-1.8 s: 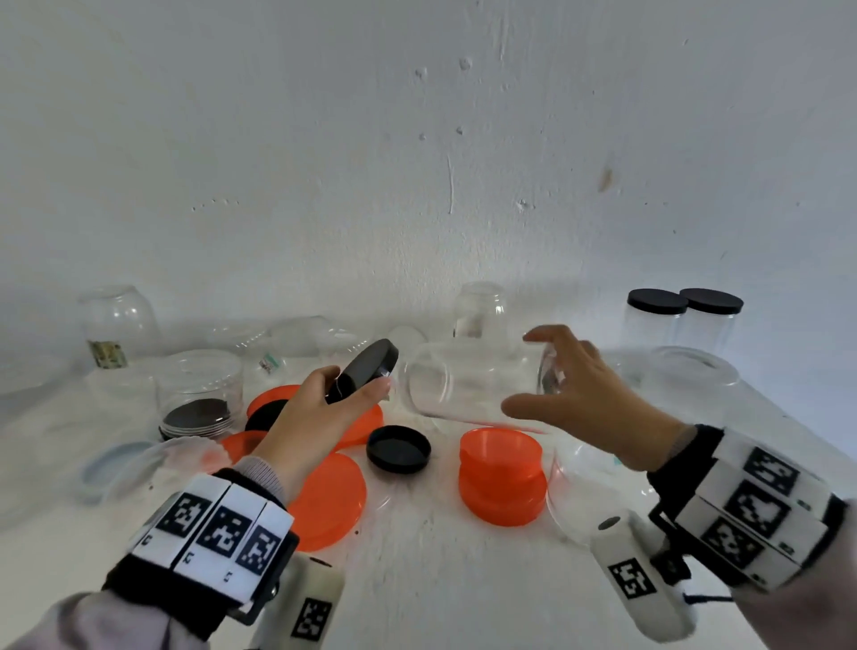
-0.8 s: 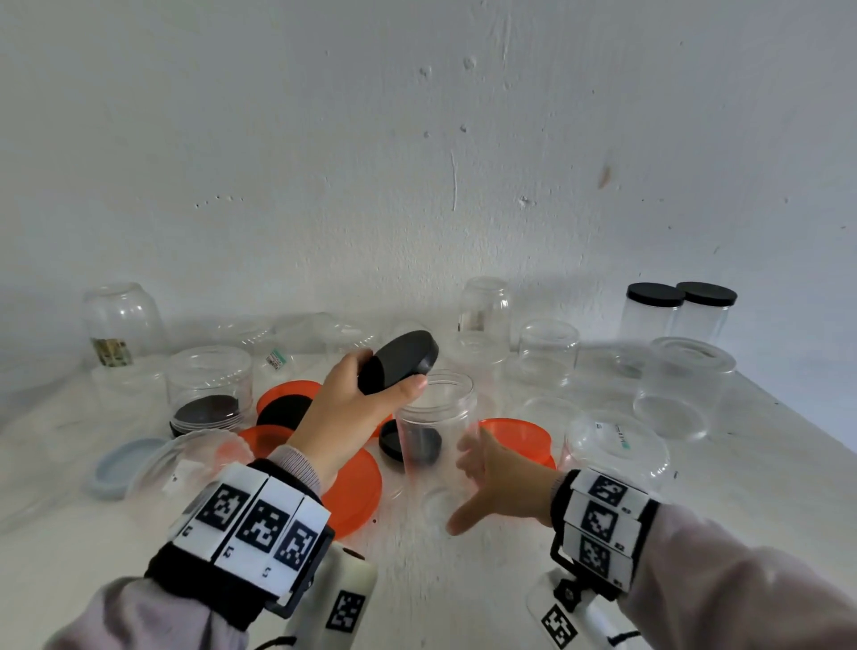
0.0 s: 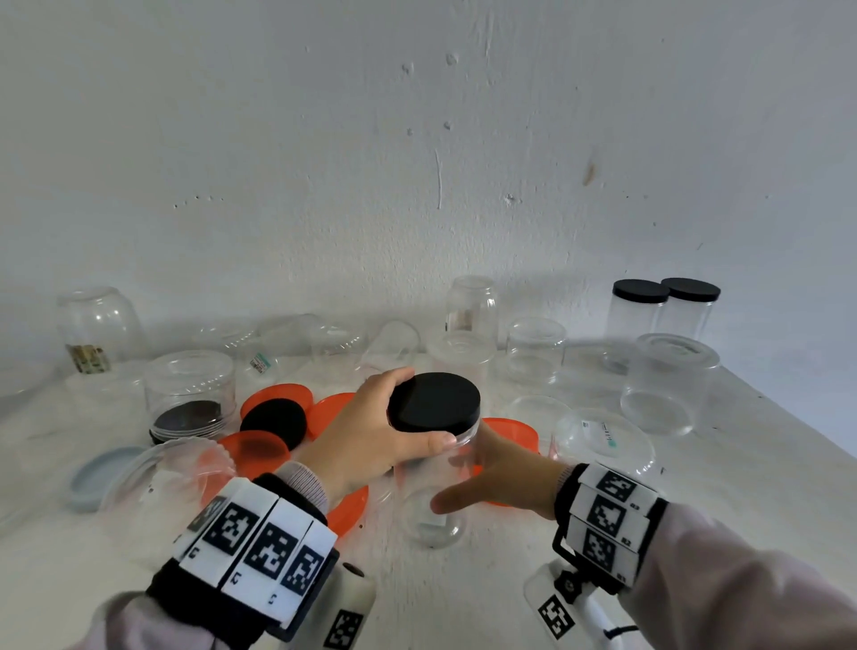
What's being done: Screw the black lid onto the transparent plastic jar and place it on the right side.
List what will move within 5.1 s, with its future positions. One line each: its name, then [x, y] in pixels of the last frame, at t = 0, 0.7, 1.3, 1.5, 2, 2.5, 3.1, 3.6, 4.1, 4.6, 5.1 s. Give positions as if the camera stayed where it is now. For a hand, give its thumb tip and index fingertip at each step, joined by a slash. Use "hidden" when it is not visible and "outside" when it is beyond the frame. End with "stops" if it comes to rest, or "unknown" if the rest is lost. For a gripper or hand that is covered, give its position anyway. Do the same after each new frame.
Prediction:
left hand: [456, 433]/[418, 361] [444, 472]/[411, 378] [455, 486]/[426, 404] [456, 485]/[428, 402] [455, 479]/[428, 413] [457, 480]/[430, 408] stops
right hand: [428, 505]/[434, 410] [456, 497]/[460, 393] [417, 433]/[400, 368] [416, 447]/[397, 378] [387, 440]/[421, 389] [385, 439]/[419, 387] [388, 443]/[406, 386] [386, 438]/[421, 390] [384, 438]/[418, 389] [383, 434]/[419, 387] [391, 438]/[410, 385]

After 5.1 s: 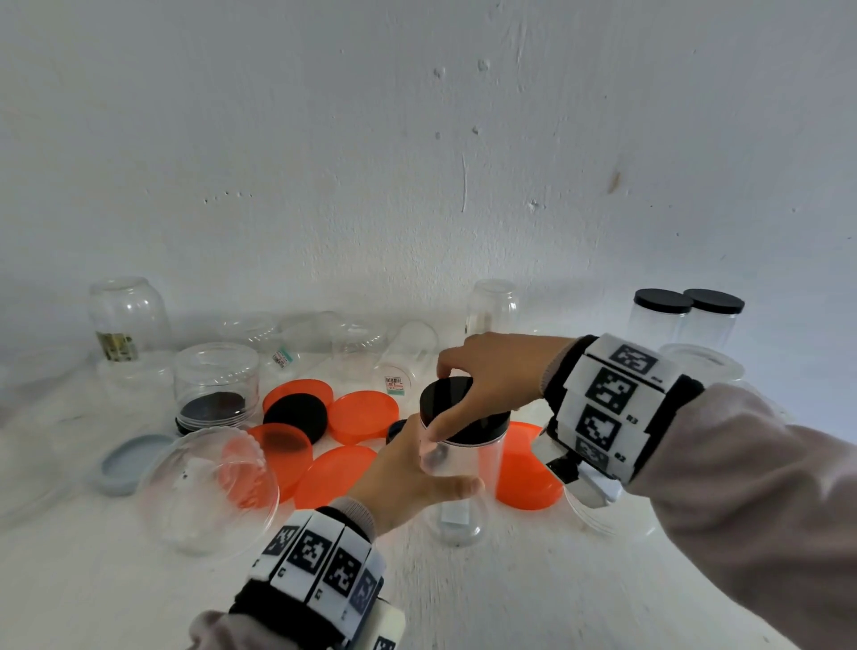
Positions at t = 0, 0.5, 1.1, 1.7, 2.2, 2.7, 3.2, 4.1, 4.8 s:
right hand: [423, 436]/[437, 385] [418, 437]/[426, 386] [427, 442]/[411, 384] [442, 446]/[409, 387] [441, 444]/[407, 390] [436, 442]/[407, 389] [442, 441]/[411, 389] [438, 444]/[406, 385] [428, 431]/[420, 377]

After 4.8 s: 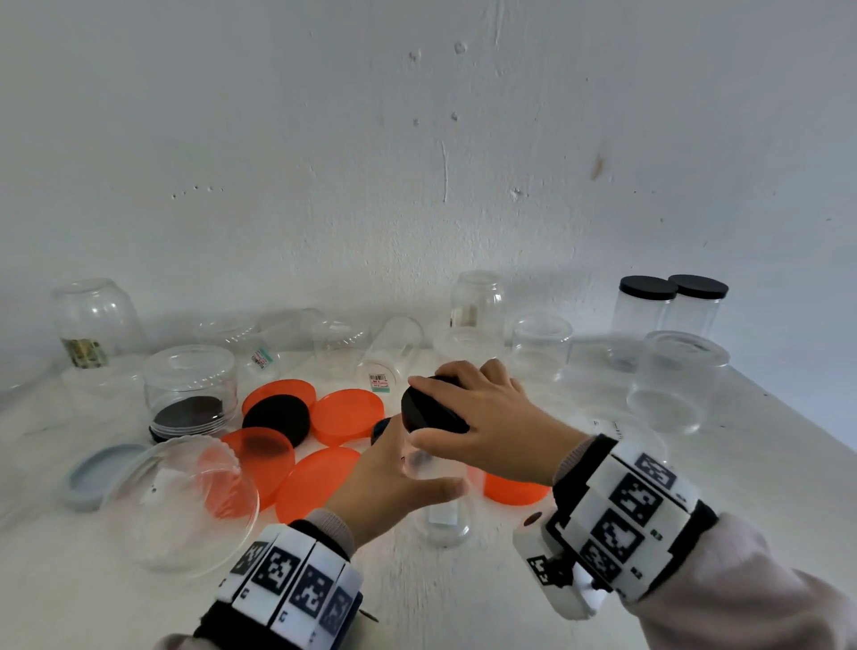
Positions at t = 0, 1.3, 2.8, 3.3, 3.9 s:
tall clear plastic jar: [442, 488] [799, 350] [758, 360] stops
black screw lid: [443, 406] [826, 320] [777, 315] stops
black screw lid: [383, 429] [409, 442] [390, 381] [324, 364] [292, 375]
left hand: [470, 478]/[443, 402] [434, 458]/[404, 406] [416, 352]/[386, 334] [342, 341]/[304, 298] [296, 368]/[270, 310]
right hand: [410, 432]/[401, 376] [786, 343]/[837, 309] [474, 319]/[467, 285] [365, 363]/[374, 339] [367, 355]/[380, 343]

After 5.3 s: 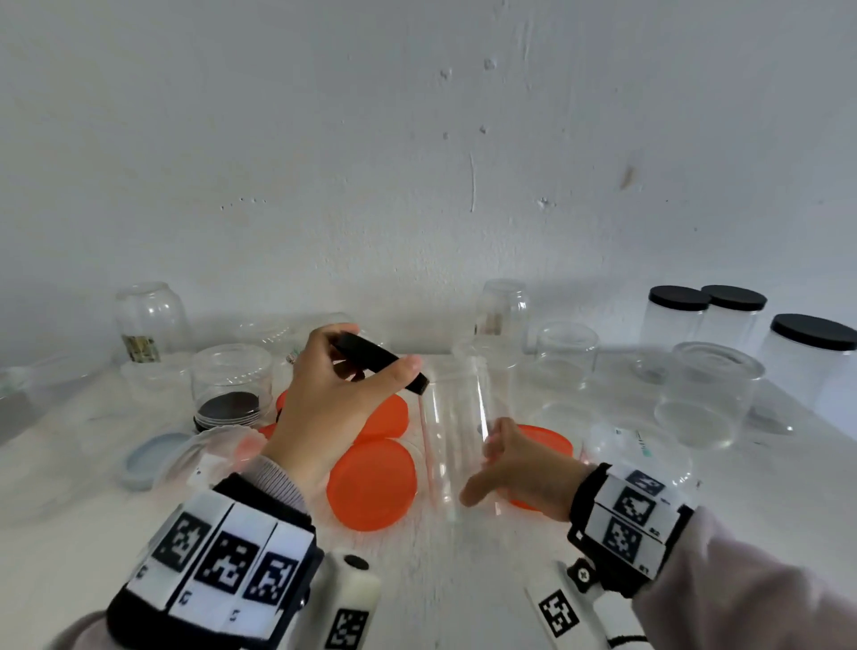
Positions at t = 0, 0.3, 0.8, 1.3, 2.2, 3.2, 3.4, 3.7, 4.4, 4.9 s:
tall clear plastic jar: [459, 436] [466, 444] [469, 466] [467, 470] stops
black screw lid: [379, 362] [416, 351] [466, 382] [472, 394] stops
left hand: [415, 365]/[367, 318] [447, 349]/[394, 323] [495, 394]/[448, 355] [494, 420]/[455, 355] [488, 469]/[462, 391] [488, 463]/[460, 389] stops
right hand: [459, 507]/[473, 437] [460, 518]/[476, 431] [454, 481]/[469, 393] [456, 482]/[469, 394] [451, 429]/[431, 369] [426, 428]/[441, 379] [446, 438]/[435, 378] [427, 426]/[459, 381] [456, 440]/[428, 376] [451, 435]/[427, 372]

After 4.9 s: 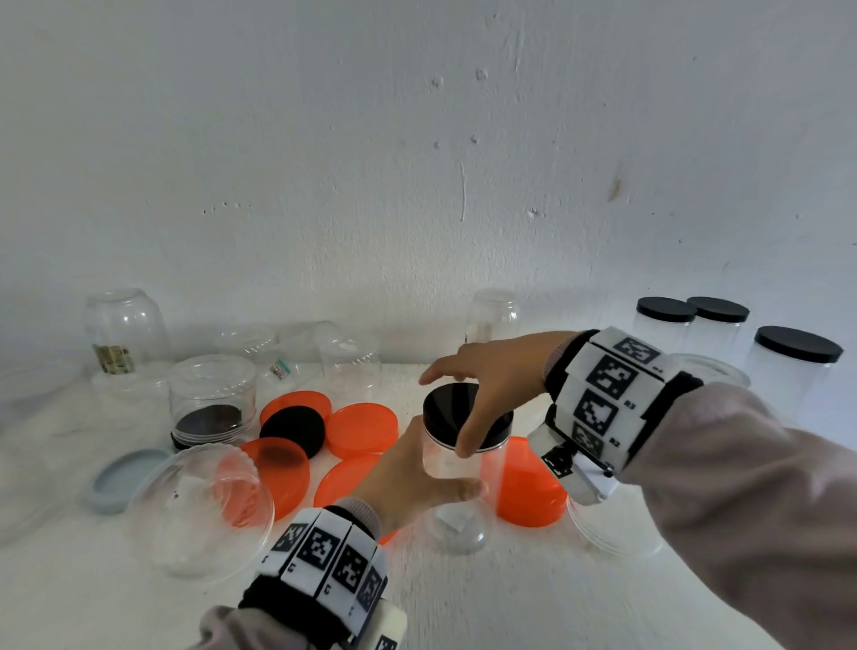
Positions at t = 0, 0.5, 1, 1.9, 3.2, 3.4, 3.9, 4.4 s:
right hand: [447, 454]/[420, 387] [447, 455]/[420, 388] [449, 454]/[420, 390] [430, 448]/[437, 385] [416, 438]/[430, 391] [450, 456]/[423, 392] [449, 453]/[421, 390] [439, 450]/[423, 388]

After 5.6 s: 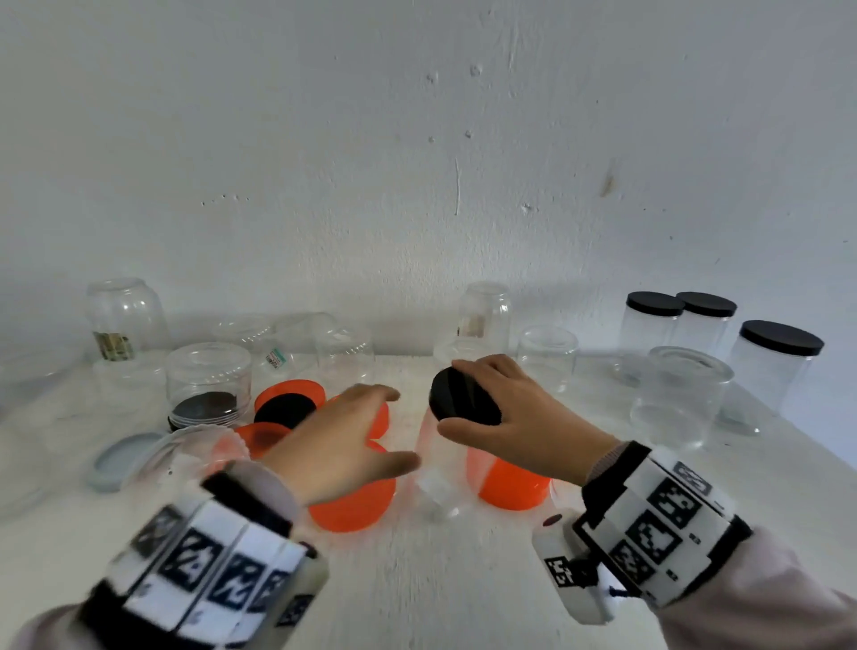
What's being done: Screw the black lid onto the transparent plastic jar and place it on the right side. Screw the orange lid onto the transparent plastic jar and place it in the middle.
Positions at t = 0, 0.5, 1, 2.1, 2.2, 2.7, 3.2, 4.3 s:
tall clear plastic jar: [451, 456] [780, 370] [777, 436] [763, 432] stops
black screw lid: [466, 398] [836, 312] [800, 376] [790, 378] stops
wide clear plastic jar: [185, 476] [209, 490] [228, 471] [386, 421] [393, 429] [422, 466] [456, 487] [452, 499]
orange screw lid: [506, 453] [506, 453] [506, 453] [504, 448] [503, 447] [503, 418] [478, 425] [457, 454]
left hand: [421, 454]/[400, 383] [253, 506]/[229, 444] [249, 488]/[222, 414] [390, 440]/[389, 446] [397, 452]/[391, 459] [435, 517]/[405, 456] [465, 539]/[461, 463] [469, 519]/[437, 435]
right hand: [436, 419]/[446, 357] [776, 327]/[828, 292] [755, 388]/[812, 370] [461, 435]/[498, 426] [461, 439]/[497, 427] [456, 404]/[485, 404] [443, 437]/[456, 388] [436, 498]/[422, 413]

